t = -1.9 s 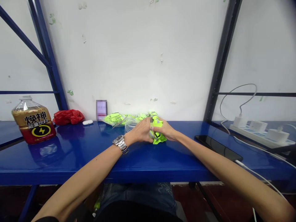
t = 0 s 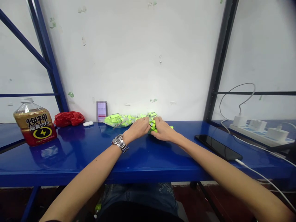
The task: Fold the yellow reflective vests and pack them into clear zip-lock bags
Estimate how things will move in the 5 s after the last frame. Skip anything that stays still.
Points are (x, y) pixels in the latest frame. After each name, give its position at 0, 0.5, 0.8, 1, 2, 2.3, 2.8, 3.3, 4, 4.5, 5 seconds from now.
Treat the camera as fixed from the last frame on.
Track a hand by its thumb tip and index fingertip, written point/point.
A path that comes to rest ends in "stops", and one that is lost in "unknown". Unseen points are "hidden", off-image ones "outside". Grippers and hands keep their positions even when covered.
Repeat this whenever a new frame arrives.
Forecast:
yellow reflective vest: (154, 126) (154, 125) (160, 129) (160, 130) (159, 135) (159, 135) (158, 135) (158, 135) (158, 136) (157, 130) (156, 134)
clear zip-lock bag: (142, 124) (143, 121) (147, 124) (143, 123) (137, 128) (137, 128) (137, 127) (138, 128) (138, 128) (145, 126) (138, 127)
left hand: (148, 124)/(148, 126) (153, 125)/(152, 128) (151, 128)/(154, 118) (150, 137)/(156, 116) (148, 139)/(156, 122) (147, 139)/(156, 123) (148, 139)/(157, 120) (149, 141)/(157, 123) (147, 139)/(157, 121) (149, 138)/(153, 118) (147, 136)/(154, 122)
right hand: (152, 131)/(153, 123) (153, 132)/(151, 119) (153, 125)/(154, 120) (154, 124)/(153, 121) (151, 133)/(152, 126) (150, 132)/(151, 125) (149, 130)/(152, 128) (150, 136)/(150, 125) (149, 133)/(150, 125) (152, 128)/(154, 128) (152, 128)/(159, 131)

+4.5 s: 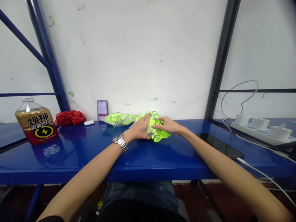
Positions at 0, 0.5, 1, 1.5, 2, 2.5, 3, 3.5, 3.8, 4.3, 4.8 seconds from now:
yellow reflective vest: (157, 129) (157, 132) (155, 131) (156, 128) (155, 131) (155, 130) (153, 124) (152, 125) (153, 126) (152, 120) (155, 129)
clear zip-lock bag: (145, 125) (139, 126) (139, 126) (149, 126) (150, 128) (153, 129) (149, 124) (151, 125) (152, 126) (153, 121) (156, 129)
left hand: (149, 137)/(153, 117) (148, 134)/(154, 121) (151, 135)/(157, 120) (153, 137)/(155, 116) (153, 136)/(156, 122) (153, 135)/(157, 122) (153, 134)/(152, 113) (153, 131)/(155, 117) (154, 131)/(156, 118) (153, 129)/(152, 111) (157, 134)/(161, 118)
right hand: (152, 127)/(154, 127) (152, 127)/(159, 130) (152, 124)/(153, 128) (158, 132)/(152, 127) (155, 128)/(158, 129) (156, 127)/(156, 128) (154, 137)/(148, 117) (157, 124)/(153, 123) (155, 125)/(153, 125) (155, 119)/(155, 121) (154, 123)/(153, 117)

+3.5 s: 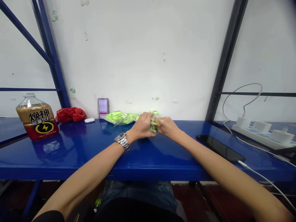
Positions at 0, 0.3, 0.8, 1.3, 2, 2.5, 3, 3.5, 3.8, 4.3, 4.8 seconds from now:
yellow reflective vest: (153, 125) (154, 125) (154, 120) (157, 129) (159, 132) (160, 132) (158, 127) (156, 123) (157, 126) (159, 129) (156, 125)
clear zip-lock bag: (152, 125) (154, 125) (154, 121) (158, 129) (160, 133) (160, 135) (159, 128) (156, 124) (158, 126) (159, 130) (157, 126)
left hand: (154, 131)/(156, 117) (155, 131)/(158, 118) (154, 128)/(154, 111) (158, 134)/(163, 118) (162, 138)/(166, 122) (162, 136)/(164, 123) (160, 132)/(162, 117) (158, 130)/(157, 113) (160, 131)/(160, 117) (162, 132)/(162, 120) (161, 131)/(159, 115)
right hand: (158, 124)/(154, 123) (156, 125)/(155, 125) (157, 119)/(156, 121) (156, 123)/(154, 117) (158, 126)/(160, 126) unknown

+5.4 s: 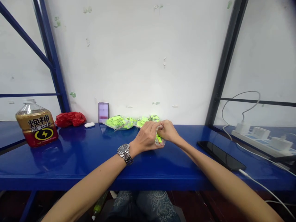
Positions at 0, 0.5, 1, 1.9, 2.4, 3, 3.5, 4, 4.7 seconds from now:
yellow reflective vest: (159, 138) (159, 137) (148, 135) (146, 134) (147, 131) (148, 133) (148, 133) (148, 133) (148, 135)
clear zip-lock bag: (159, 139) (159, 138) (148, 131) (146, 131) (147, 129) (148, 130) stops
left hand: (163, 139)/(163, 127) (164, 139)/(164, 123) (158, 128)/(148, 115) (139, 119)/(136, 118) (137, 114)/(134, 116) (138, 119)/(135, 118) (140, 124)/(140, 122) (139, 119)/(137, 120) (137, 118)/(137, 120)
right hand: (159, 131)/(162, 132) (158, 129)/(162, 130) (159, 127)/(157, 124) (157, 121)/(158, 122) (158, 118)/(158, 119) (157, 121)/(155, 118) (158, 123)/(156, 122) (160, 120)/(160, 122) (160, 119)/(161, 121)

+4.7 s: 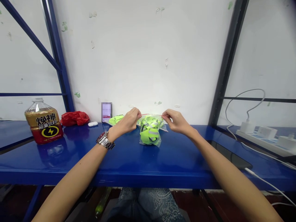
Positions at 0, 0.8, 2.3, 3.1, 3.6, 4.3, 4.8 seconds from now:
left hand: (140, 115)/(140, 118) (144, 118)/(142, 120) (148, 121)/(146, 124) (149, 125)/(146, 127) (139, 127)/(145, 130) (143, 130)/(147, 133) (142, 129)/(146, 130)
right hand: (163, 117)/(163, 119) (160, 119)/(162, 121) (156, 122)/(156, 124) (158, 123)/(157, 127) (158, 124)/(156, 129) (160, 128)/(156, 132) (155, 128)/(153, 132)

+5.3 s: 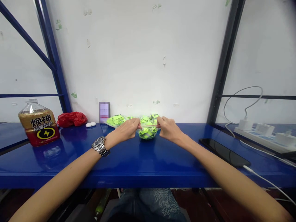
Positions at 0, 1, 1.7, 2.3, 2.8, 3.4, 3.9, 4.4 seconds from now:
yellow reflective vest: (148, 128) (172, 118) (171, 123) stops
clear zip-lock bag: (148, 128) (172, 118) (171, 123) (173, 124) stops
zip-lock bag with yellow vest inside: (116, 121) (116, 121) (117, 121) (110, 122) (146, 133) stops
left hand: (137, 126)/(138, 129) (136, 124)/(133, 126) (111, 124)/(114, 118) (112, 119)/(110, 119) (143, 128)/(144, 126) (146, 131)/(144, 134) (148, 134)/(149, 138) (148, 137)/(147, 139)
right hand: (161, 126)/(158, 126) (173, 123)/(171, 115) (171, 128)/(170, 118) (161, 129)/(158, 121) (150, 132)/(156, 138) (152, 131)/(156, 137) (149, 133)/(151, 139) (149, 136)/(151, 140)

